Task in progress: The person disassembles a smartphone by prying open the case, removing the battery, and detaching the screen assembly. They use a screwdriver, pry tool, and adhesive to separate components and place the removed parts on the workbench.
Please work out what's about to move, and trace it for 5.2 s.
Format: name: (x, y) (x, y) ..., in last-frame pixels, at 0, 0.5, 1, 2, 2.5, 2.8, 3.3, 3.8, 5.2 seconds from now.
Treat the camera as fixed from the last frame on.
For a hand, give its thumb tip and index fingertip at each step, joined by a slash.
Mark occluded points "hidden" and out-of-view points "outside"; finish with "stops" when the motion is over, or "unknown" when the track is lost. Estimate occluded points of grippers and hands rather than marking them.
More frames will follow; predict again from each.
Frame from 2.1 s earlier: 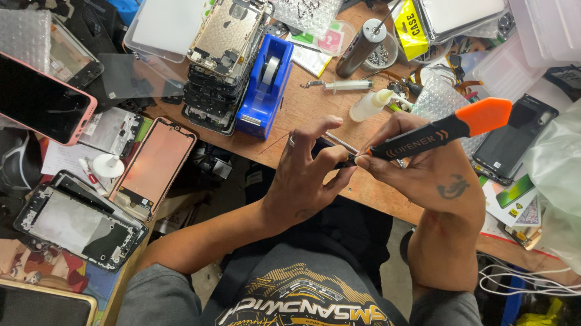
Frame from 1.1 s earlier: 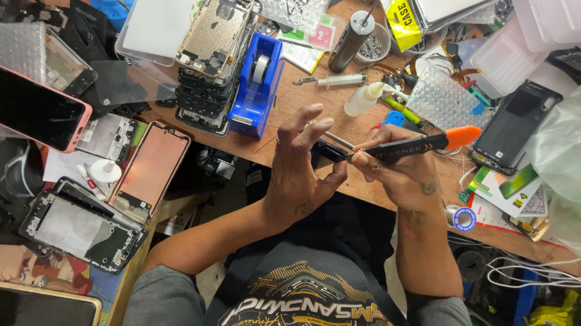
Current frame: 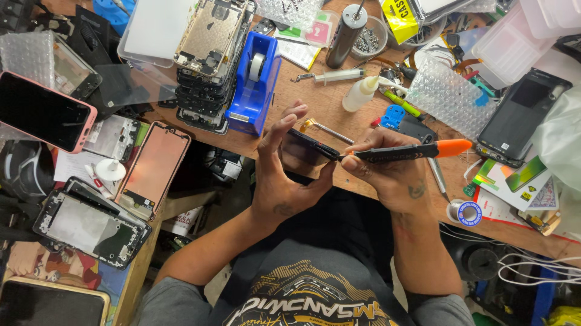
black and orange opener knife: (407, 152) (404, 157) (397, 163) (387, 147) (395, 124) stops
needle-tip squeeze bottle: (360, 94) (360, 94) (360, 94) (360, 94) (360, 94) (363, 90) (375, 166) (367, 164) (371, 169)
black phone frame: (314, 146) (314, 148) (309, 152) (281, 135) (292, 120) (292, 119) (286, 123) stops
phone screen panel with flex cable: (307, 151) (308, 153) (305, 156) (278, 135) (290, 120) (289, 119) (284, 123) stops
left hand: (336, 161)/(291, 117) (336, 164)/(297, 116) (334, 163)/(294, 109) (293, 153)/(251, 86) (296, 124)/(256, 61) (295, 122)/(250, 57) (284, 122)/(249, 57) (289, 127)/(253, 60) (289, 126)/(258, 62)
right hand: (342, 163)/(353, 157) (344, 166)/(350, 161) (334, 166)/(343, 166) (370, 177)/(394, 155) (373, 119)/(410, 90) (350, 101)/(375, 76) (365, 176)/(367, 138) (364, 178)/(358, 137) (368, 183)/(363, 141)

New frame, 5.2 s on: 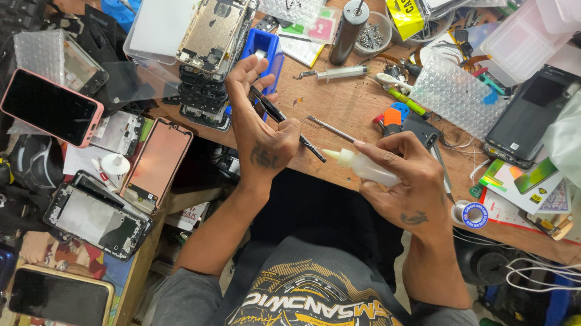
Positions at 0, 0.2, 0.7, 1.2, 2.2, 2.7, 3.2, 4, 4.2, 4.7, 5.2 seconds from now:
needle-tip squeeze bottle: (369, 168) (369, 169) (361, 163) (396, 128) (407, 120) (415, 116) (365, 92) (354, 97) stops
black phone frame: (285, 122) (286, 122) (288, 121) (288, 122) (336, 135) (332, 136) (325, 138) (325, 135) (327, 139) (330, 141) (334, 147)
phone screen panel with flex cable: (282, 122) (284, 122) (285, 121) (285, 122) (331, 137) (327, 137) (323, 138) (323, 136) (324, 140) (328, 142) (331, 147)
left hand: (286, 124)/(255, 60) (287, 124)/(256, 61) (289, 122)/(258, 59) (289, 126)/(262, 64) (339, 162)/(332, 71) (336, 158)/(324, 78) (327, 161)/(315, 76) (341, 163)/(310, 78) (343, 166)/(313, 82) (328, 177)/(308, 84) (329, 141)/(323, 101)
right hand: (366, 182)/(361, 139) (366, 183)/(360, 140) (364, 180)/(352, 141) (379, 141)/(391, 101) (407, 132)/(414, 99) (409, 130)/(427, 97) (349, 105)/(374, 71) (326, 178)/(331, 113) (329, 183)/(331, 115) (330, 180)/(331, 112) (328, 181)/(337, 118)

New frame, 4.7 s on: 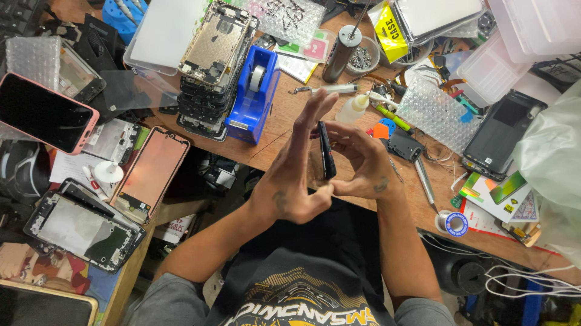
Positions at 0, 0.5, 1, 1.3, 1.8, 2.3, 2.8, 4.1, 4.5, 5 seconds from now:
black phone frame: (328, 150) (330, 157) (328, 160) (328, 164) (322, 154) (321, 151) (321, 154) (334, 155) (319, 150) (318, 151)
phone screen panel with flex cable: (325, 151) (327, 157) (326, 160) (326, 164) (320, 154) (319, 151) (318, 153) (326, 155) (309, 149) (308, 150)
left hand: (326, 184)/(311, 97) (327, 150)/(321, 113) (321, 152)/(321, 118) (323, 156)/(322, 119) (323, 160)/(317, 122) (317, 156)/(321, 125) (317, 153)/(316, 108) (339, 193)/(327, 123) (322, 184)/(313, 119) (322, 185)/(312, 121)
right hand: (326, 188)/(326, 124) (323, 189)/(331, 130) (323, 192)/(335, 137) (324, 194)/(335, 141) (320, 195)/(332, 143) (316, 193)/(332, 144) (315, 190)/(333, 141) (327, 190)/(343, 131) (333, 163)/(334, 144) (332, 156)/(332, 144)

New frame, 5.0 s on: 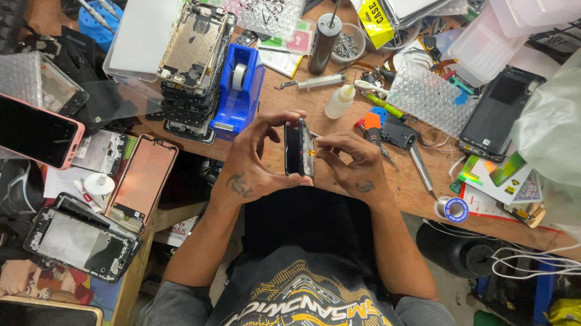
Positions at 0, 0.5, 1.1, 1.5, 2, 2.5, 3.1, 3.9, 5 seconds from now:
black phone frame: (304, 148) (305, 150) (326, 154) (341, 155) (354, 155) (355, 159) (362, 158) (368, 156) (377, 152)
phone screen panel with flex cable: (292, 149) (292, 151) (305, 155) (286, 150) (262, 136) (243, 137) (244, 131) (261, 134) (260, 140)
left hand: (310, 183)/(294, 119) (310, 183)/(295, 119) (324, 188)/(293, 99) (303, 175)/(293, 121) (281, 151)/(277, 112) (228, 135)/(260, 110) (231, 123)/(270, 109) (237, 118)/(293, 122) (233, 121)/(291, 129)
right hand: (321, 151)/(319, 139) (318, 145)/(323, 125) (313, 186)/(338, 113) (320, 192)/(357, 113) (334, 188)/(368, 118) (343, 192)/(370, 127) (352, 190)/(377, 118) (381, 170)/(362, 113) (396, 162)/(370, 109)

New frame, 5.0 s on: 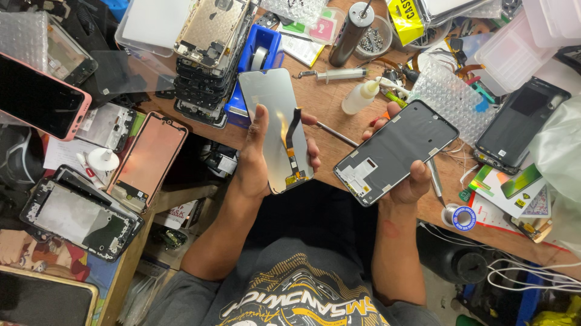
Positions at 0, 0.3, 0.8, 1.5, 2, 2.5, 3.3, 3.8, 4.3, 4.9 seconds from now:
black phone frame: (396, 153) (396, 151) (396, 149) (363, 167) (345, 157) (338, 154) stops
phone screen panel with flex cable: (277, 130) (270, 132) (251, 126) (269, 134) (264, 128) (270, 129) (402, 241) (435, 259) hidden hidden
left hand: (252, 108)/(310, 121) (243, 108)/(305, 121) (223, 107)/(287, 109) (230, 116)/(302, 115) (219, 114)/(297, 108) (223, 120)/(279, 95) (392, 229)/(395, 233) (396, 244)/(397, 242) (388, 250)/(390, 250) (293, 164)/(293, 155)
right hand: (416, 165)/(392, 107) (418, 162)/(391, 109) (420, 157)/(393, 107) (349, 188)/(395, 139) (352, 184)/(388, 151) (353, 186)/(375, 161) (402, 270)/(402, 259) (431, 278)/(431, 272) (476, 209)/(478, 210) (394, 259)/(392, 246)

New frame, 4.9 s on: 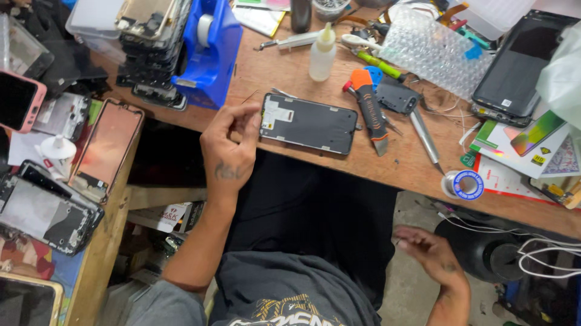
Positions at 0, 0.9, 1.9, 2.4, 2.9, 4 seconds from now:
black phone frame: (308, 123) (320, 126) (310, 134) (302, 136) (297, 130) (48, 200)
left hand: (259, 117)/(258, 108) (310, 153)/(298, 98) (273, 147)/(316, 135) (264, 151)/(307, 151) (270, 156)/(290, 161) (246, 132)/(264, 134)
right hand: (402, 246)/(400, 232) (376, 135)/(392, 119) (332, 175)/(339, 160) (324, 178)/(334, 155) (317, 176)/(329, 150) (93, 211)/(81, 189)

